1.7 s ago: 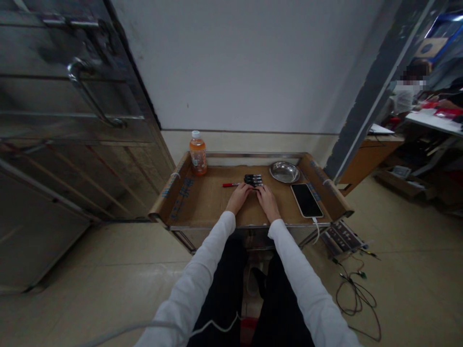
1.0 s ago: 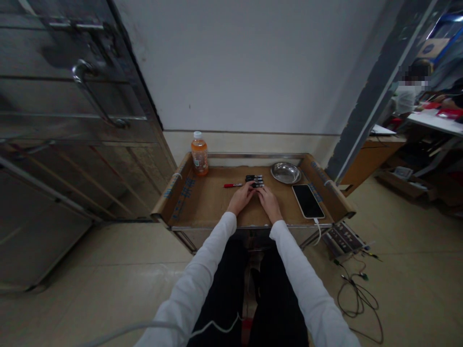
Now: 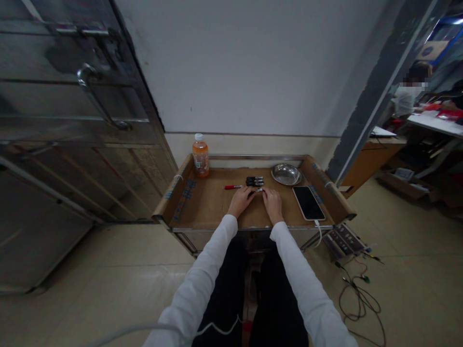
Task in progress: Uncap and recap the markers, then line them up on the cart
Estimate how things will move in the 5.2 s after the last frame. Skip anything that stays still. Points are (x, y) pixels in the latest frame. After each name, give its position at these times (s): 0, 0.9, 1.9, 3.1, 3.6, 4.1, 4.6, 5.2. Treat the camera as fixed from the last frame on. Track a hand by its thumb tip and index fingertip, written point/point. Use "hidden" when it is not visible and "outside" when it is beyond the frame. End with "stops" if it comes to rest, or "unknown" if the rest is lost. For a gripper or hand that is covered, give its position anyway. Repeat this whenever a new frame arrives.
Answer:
right hand: (264, 192)/(261, 189) (266, 191)/(264, 190) (263, 194)/(258, 191) (259, 194)/(254, 192) (259, 194)/(254, 193) (257, 195)/(253, 194) (265, 192)/(262, 189) (258, 197)/(252, 183)

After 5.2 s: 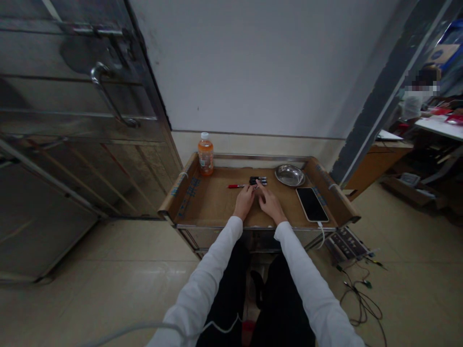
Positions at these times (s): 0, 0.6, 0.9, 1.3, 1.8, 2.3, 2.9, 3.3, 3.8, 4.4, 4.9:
black-capped marker: (254, 188) (238, 190) stops
left hand: (255, 191)/(257, 186) (239, 190)/(243, 187) (240, 190)/(243, 187) (249, 191)/(253, 188) (251, 188)/(253, 186) (253, 190)/(257, 190) (254, 191)/(257, 190) (254, 190)/(258, 189) (258, 189)/(260, 183) (259, 193)/(260, 188) (260, 191)/(258, 190)
right hand: (261, 197)/(256, 183) (262, 195)/(261, 185) (262, 195)/(261, 187) (264, 195)/(263, 193) (264, 190)/(263, 188) (265, 191)/(262, 190) (264, 190)/(262, 189) (262, 191)/(260, 189) (265, 190)/(263, 187) (268, 188)/(267, 186) (268, 188)/(267, 186)

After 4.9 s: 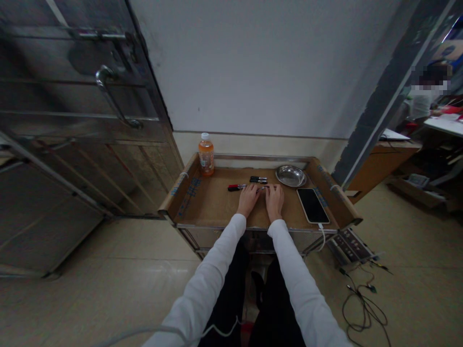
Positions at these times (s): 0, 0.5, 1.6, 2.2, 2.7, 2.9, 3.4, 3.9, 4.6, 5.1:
black-capped marker: (260, 187) (259, 187) (237, 192) stops
left hand: (260, 191)/(258, 190) (258, 190)/(257, 189) (240, 192)/(239, 188) (248, 191)/(247, 186) (255, 188)/(256, 184) (255, 188)/(256, 188) (257, 190)/(262, 189) (258, 191)/(263, 182) (260, 190)/(261, 188) (256, 189)/(256, 187)
right hand: (268, 189)/(267, 186) (268, 187)/(266, 186) (266, 193)/(264, 188) (263, 190)/(262, 183) (265, 191)/(263, 185) (265, 191)/(262, 188) (265, 190)/(260, 189) (265, 189)/(261, 188) (268, 188)/(264, 186) (264, 192)/(260, 180)

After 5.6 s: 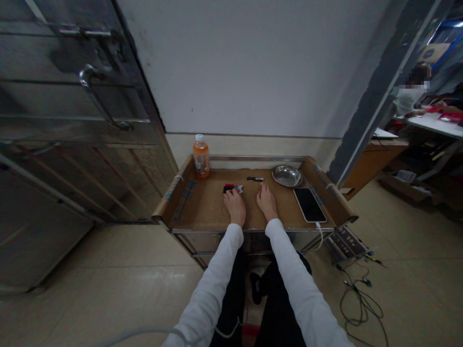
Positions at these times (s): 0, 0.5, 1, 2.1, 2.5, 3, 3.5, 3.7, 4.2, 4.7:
black-capped marker: (255, 179) (255, 179) (255, 179) (255, 179) (255, 179) (261, 187) (258, 193) (257, 192) (255, 193) (251, 190)
left hand: (237, 194)/(237, 192) (238, 196)/(238, 193) (251, 192)/(253, 188) (252, 191)/(256, 189) (252, 189)/(254, 181) (258, 190)/(260, 187) (255, 195)/(256, 193) (254, 196)/(255, 193) (254, 195)/(255, 190) (251, 193)/(251, 189)
right hand: (261, 192)/(260, 184) (253, 188)/(252, 181) (260, 188)/(257, 182) (261, 189)/(258, 187) (261, 190)/(258, 188) (265, 189)/(263, 188) (264, 192)/(260, 190) (265, 192)/(261, 190) (261, 196)/(257, 187) (258, 198)/(256, 182)

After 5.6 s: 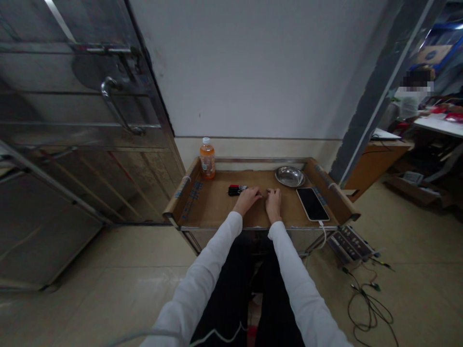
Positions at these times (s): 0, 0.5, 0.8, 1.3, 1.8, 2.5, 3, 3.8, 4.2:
left hand: (261, 196)/(261, 194) (262, 195)/(267, 187) (259, 190)/(260, 188) (265, 193)/(266, 190) (267, 197)/(268, 197) (260, 191)/(262, 189) (258, 192)/(262, 189) (260, 194)/(263, 191) (258, 193)/(259, 190)

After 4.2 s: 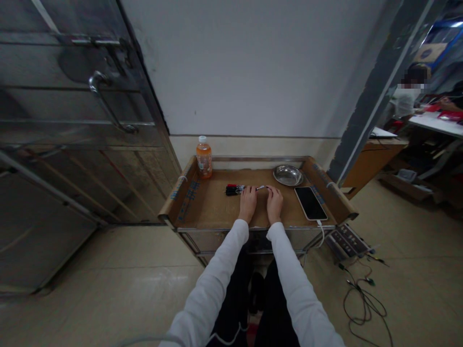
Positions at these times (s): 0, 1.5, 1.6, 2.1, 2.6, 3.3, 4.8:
black-capped marker: (258, 188) (235, 197) stops
left hand: (256, 193)/(257, 189) (235, 199)/(235, 196) (233, 197)/(235, 194) (258, 199)/(262, 192) (259, 199)/(262, 192) (258, 200)/(263, 193) (226, 198)/(228, 194)
right hand: (271, 189)/(266, 186) (262, 195)/(261, 189) (262, 196)/(261, 189) (263, 197)/(261, 190) (262, 198)/(261, 190) (261, 199)/(261, 191) (261, 205)/(259, 197)

